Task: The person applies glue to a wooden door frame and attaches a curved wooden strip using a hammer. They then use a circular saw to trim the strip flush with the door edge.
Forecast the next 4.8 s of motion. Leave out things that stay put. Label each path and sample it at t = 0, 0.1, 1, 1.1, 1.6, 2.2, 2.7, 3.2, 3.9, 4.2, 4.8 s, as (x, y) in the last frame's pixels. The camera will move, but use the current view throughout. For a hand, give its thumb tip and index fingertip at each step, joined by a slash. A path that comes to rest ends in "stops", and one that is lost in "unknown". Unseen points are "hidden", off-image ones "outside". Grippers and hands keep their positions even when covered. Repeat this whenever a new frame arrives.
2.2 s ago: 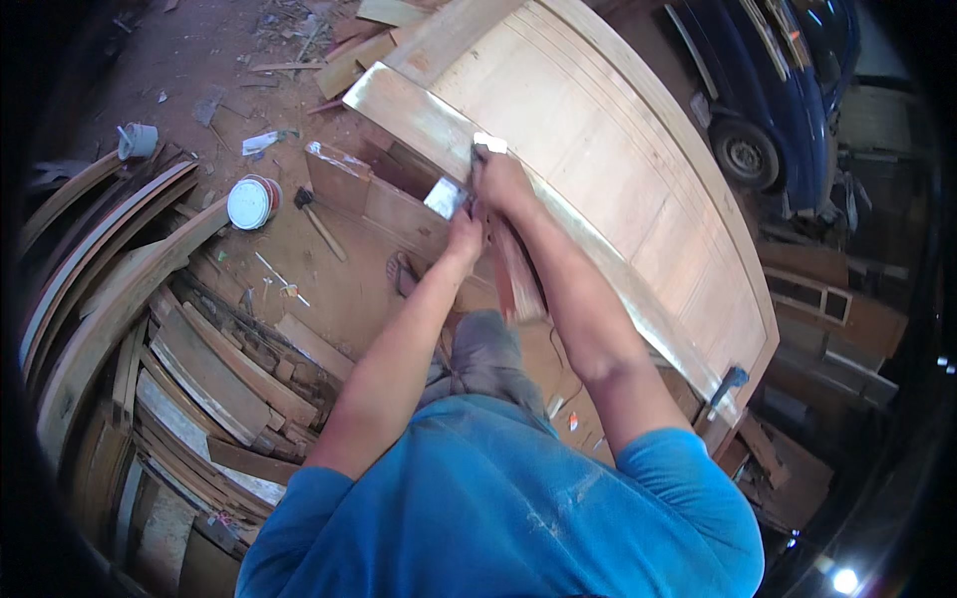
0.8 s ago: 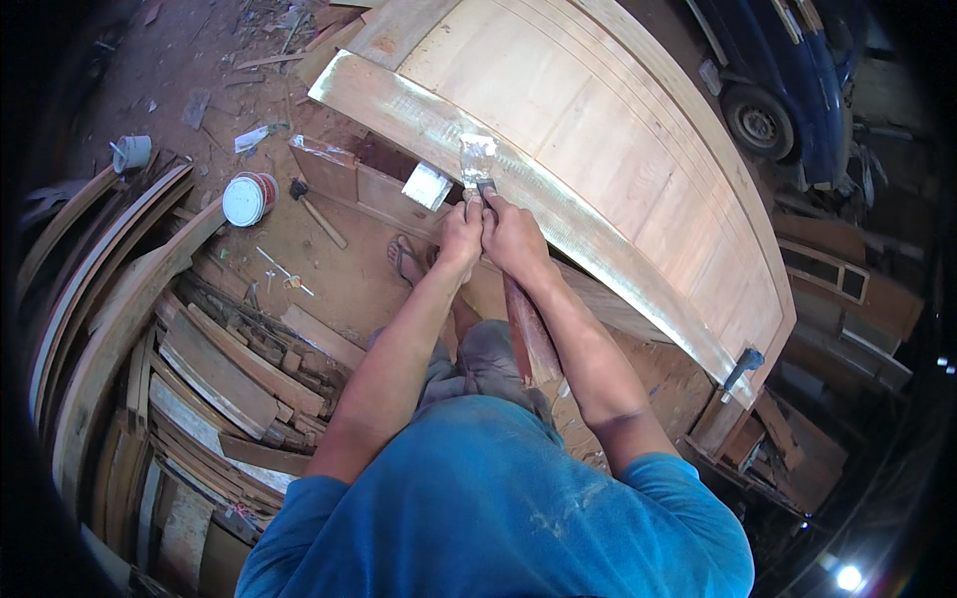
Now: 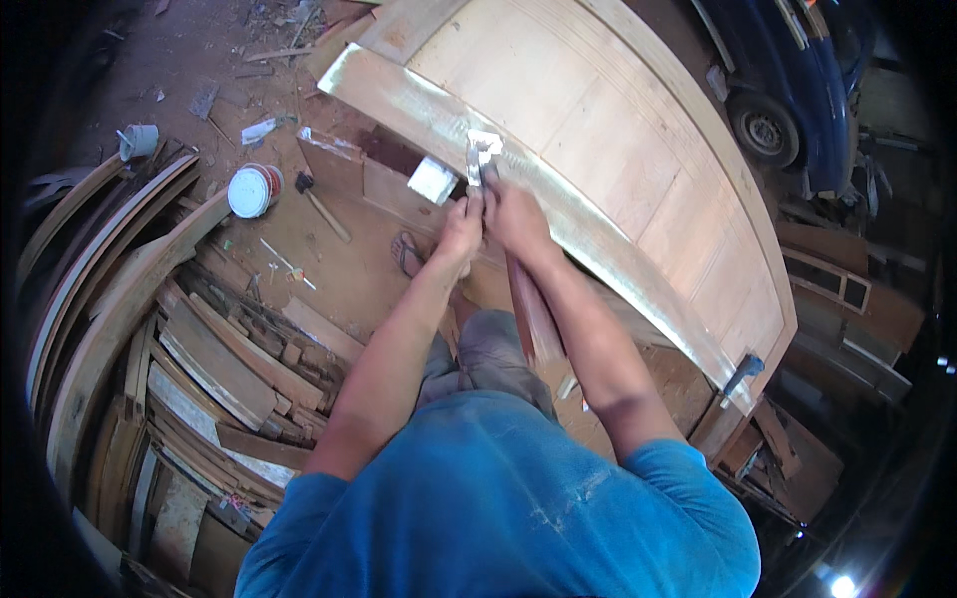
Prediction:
metal putty knife: (476, 170) (475, 169) (474, 166) (475, 168) (476, 159) (478, 170) (481, 172) (478, 177) (481, 179) (479, 176) (393, 230)
chisel with reddish wooden handle: (517, 269) (518, 266) (527, 253) (521, 240) (520, 249) (523, 257) (527, 286) (526, 275) (529, 287) (523, 265) (567, 313)
left hand: (476, 199)/(486, 213) (478, 190)/(489, 203) (478, 192)/(487, 207) (478, 195)/(490, 209) (465, 194)/(482, 209) (478, 202)/(496, 200) (475, 206)/(496, 202) (483, 200)/(504, 196) (483, 206)/(502, 198) (483, 205)/(503, 201) (402, 244)/(420, 241)
right hand: (489, 195)/(489, 184) (489, 183)/(489, 173) (486, 178)/(481, 166) (481, 166)/(476, 155) (477, 177)/(473, 166) (487, 183)/(487, 171) (494, 210)/(493, 197) (498, 201)/(498, 186) (497, 206)/(497, 191) (499, 184)/(498, 175) (530, 251)/(526, 225)

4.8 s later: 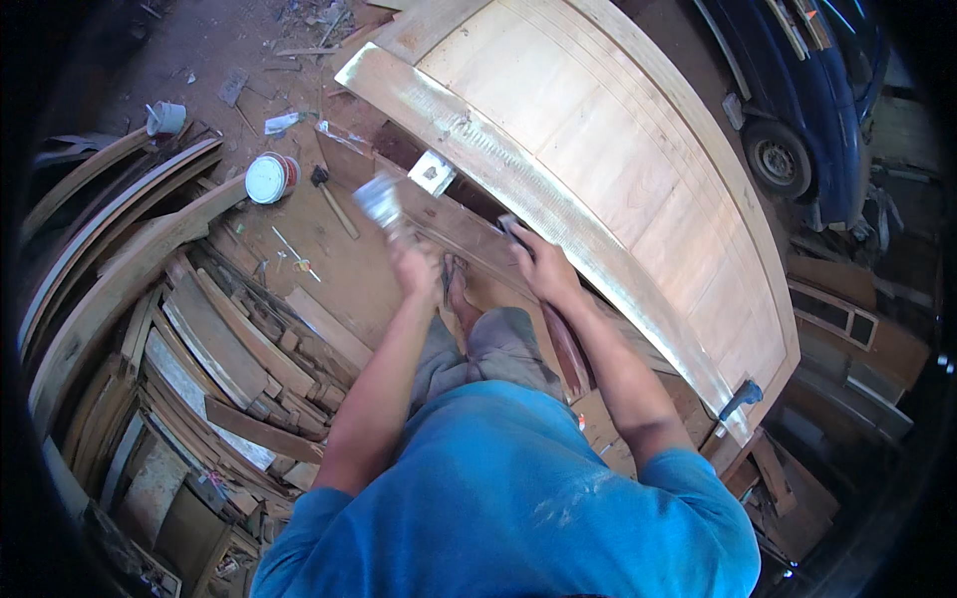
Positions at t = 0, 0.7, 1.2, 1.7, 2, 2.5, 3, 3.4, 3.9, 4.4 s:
metal putty knife: (390, 220) (352, 156) (383, 197) (322, 234) (421, 236) (402, 220) (375, 189) (347, 141) (377, 132) (415, 107)
chisel with reddish wooden handle: (552, 311) (585, 307) (599, 303) (582, 295) (567, 280) (481, 255) (429, 227) (392, 211) (472, 253) (481, 231)
left hand: (397, 233)/(415, 233) (371, 177)/(356, 167) (391, 227)/(379, 211) (337, 248)/(343, 247) (415, 276)/(441, 266) (385, 266)/(419, 261) (336, 220)/(376, 245) (339, 167)/(341, 187) (342, 132)/(352, 149) (408, 73)/(380, 75)
right hand: (518, 246)/(516, 222) (579, 255)/(590, 233) (594, 245)/(606, 221) (579, 238)/(573, 226) (538, 229)/(524, 234) (433, 197)/(436, 207) (411, 155)/(409, 177) (361, 197)/(374, 214) (446, 214)/(455, 203) (456, 271)/(497, 218)

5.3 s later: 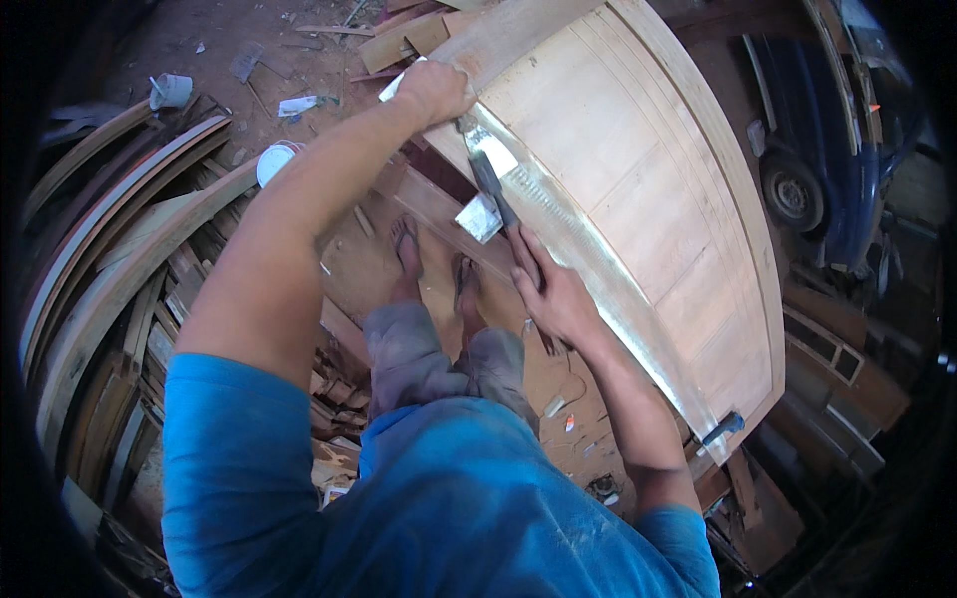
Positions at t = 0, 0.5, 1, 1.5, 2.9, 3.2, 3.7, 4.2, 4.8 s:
metal putty knife: (476, 138) (477, 136) (477, 142) (475, 131) (428, 44) (348, 34) (301, 250) (404, 259) (551, 368)
chisel with reddish wooden handle: (519, 247) (528, 263) (518, 261) (514, 225) (522, 326) (528, 344) (539, 419) (510, 472) (421, 485)
left hand: (471, 96)/(449, 89) (470, 92)/(450, 83) (470, 96)/(449, 85) (469, 92)/(449, 81) (391, 72)/(381, 67) (353, 70)/(334, 76) (301, 248)/(288, 265) (403, 256)/(387, 264) (541, 375)/(531, 345)
right hand: (522, 281)/(533, 238) (526, 283)/(535, 240) (515, 282)/(526, 240) (513, 247)/(524, 204) (508, 348)/(542, 321) (507, 373)/(528, 358) (517, 440)/(514, 429) (497, 473)/(490, 468) (434, 481)/(419, 470)

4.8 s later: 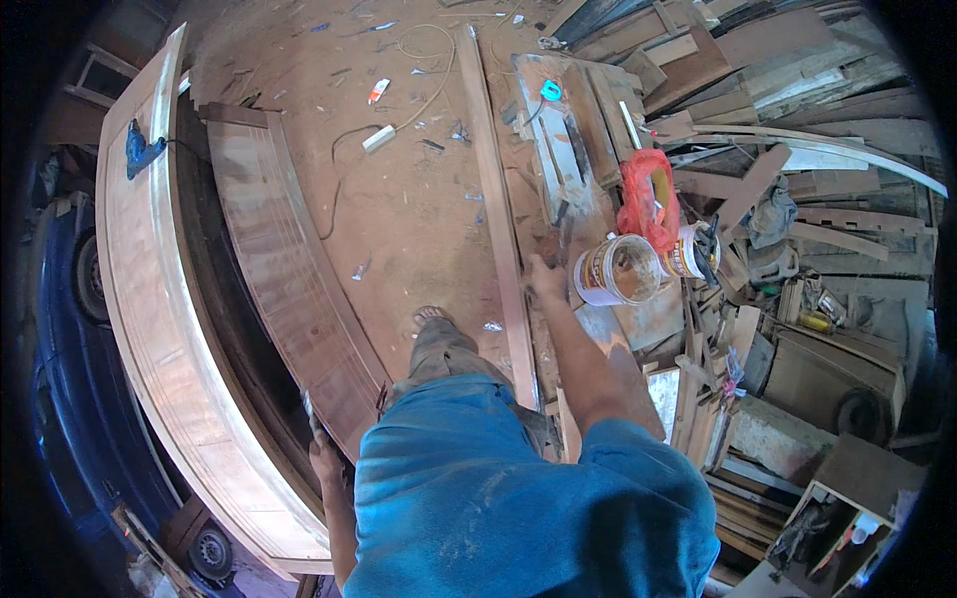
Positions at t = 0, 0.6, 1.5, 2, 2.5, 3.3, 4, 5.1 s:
metal putty knife: (313, 419) (328, 379) (325, 423) (333, 374) (309, 320) (202, 300) (153, 296) (153, 296)
chisel with reddish wooden handle: (553, 251) (574, 241) (591, 224) hidden hidden hidden hidden hidden
left hand: (321, 431)/(327, 436) (335, 410)/(333, 414) (328, 444)/(334, 457) (335, 395)/(342, 412) (318, 362)/(332, 370) (214, 311)/(229, 321) (156, 219)/(166, 219) (133, 197)/(137, 182)
right hand: (530, 257)/(540, 265) (554, 253)/(572, 232) (576, 240)/(600, 235) (598, 168)/(595, 166) (464, 157)/(462, 183) (317, 112)/(316, 115) (173, 134)/(180, 143) (129, 176)/(140, 192)

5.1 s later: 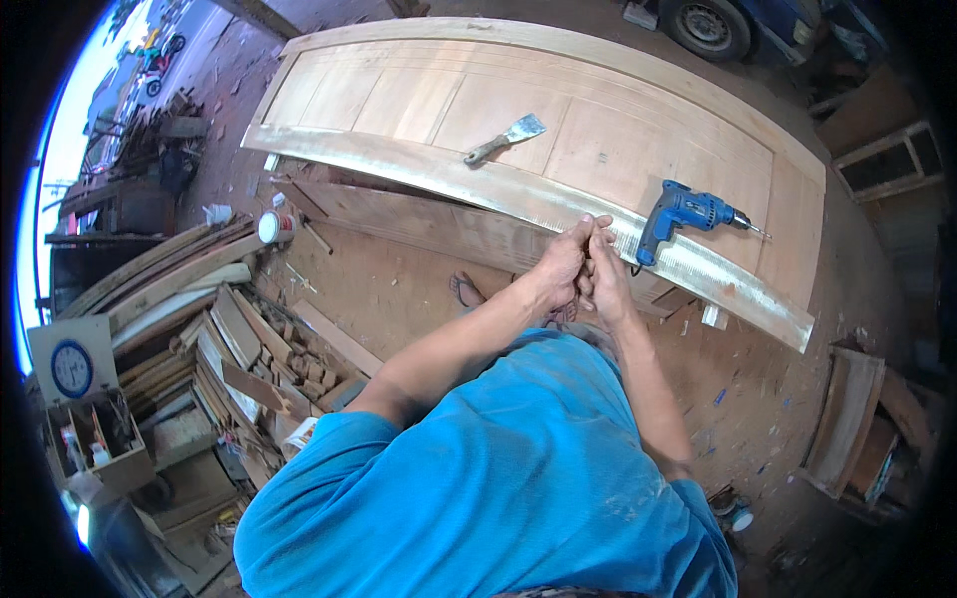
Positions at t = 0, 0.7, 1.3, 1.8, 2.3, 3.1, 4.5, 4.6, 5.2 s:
long wooden plank: (356, 354) (356, 354) (356, 354) (356, 354) (356, 354) (356, 354) (467, 477) (476, 470) (465, 480)
left hand: (582, 216)/(603, 227) (546, 209)/(572, 219) (505, 228)/(532, 222) (474, 277)/(500, 274) (466, 355)/(489, 366) (512, 435)/(521, 409) (580, 484)/(575, 488) (571, 480)/(563, 486) (565, 491)/(558, 495)
right hand: (592, 241)/(583, 226) (567, 231)/(551, 217) (559, 231)/(514, 232) (500, 292)/(479, 295) (467, 409)/(479, 374) (554, 407)/(516, 431) (607, 451)/(616, 453) (617, 449)/(625, 448) (610, 454)/(616, 450)

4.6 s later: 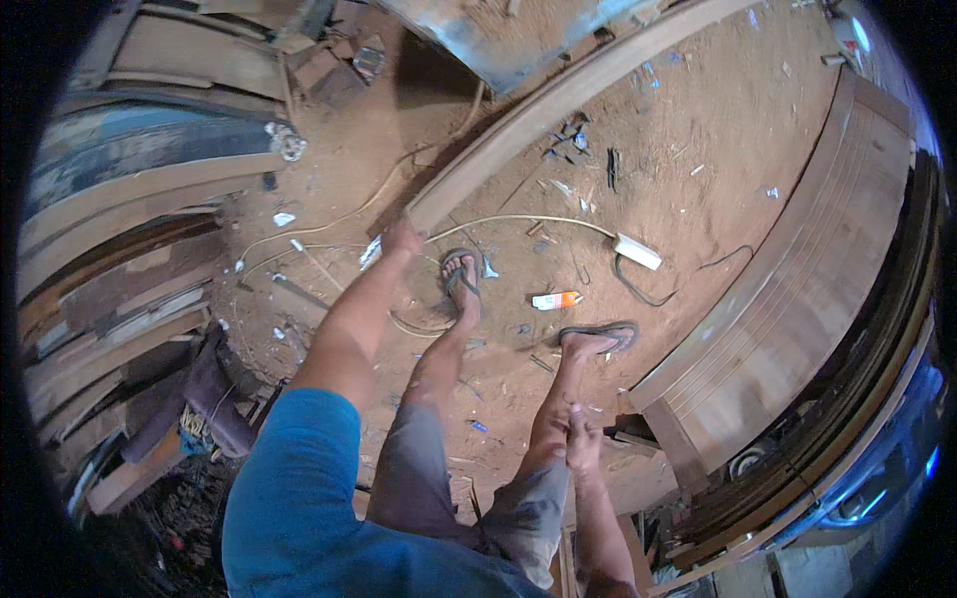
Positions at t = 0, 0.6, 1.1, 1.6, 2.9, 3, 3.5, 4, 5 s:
long wooden plank: (591, 78) (609, 73) (702, 173) (757, 310) (853, 272) (858, 274) (857, 275) (851, 271) (859, 340)
left hand: (424, 240)/(403, 217) (439, 258)/(421, 233) (662, 459)/(649, 416) (764, 448)/(741, 421) (880, 308)/(874, 334) (889, 315)/(879, 346) (910, 305)/(891, 346) (910, 290)/(883, 311) (916, 282)/(905, 291)
right hand: (579, 408)/(566, 411) (565, 390)/(546, 383) (656, 386)/(606, 361) (692, 512)/(659, 513) outside outside outside (774, 545)/(760, 562) (835, 453)/(829, 475)

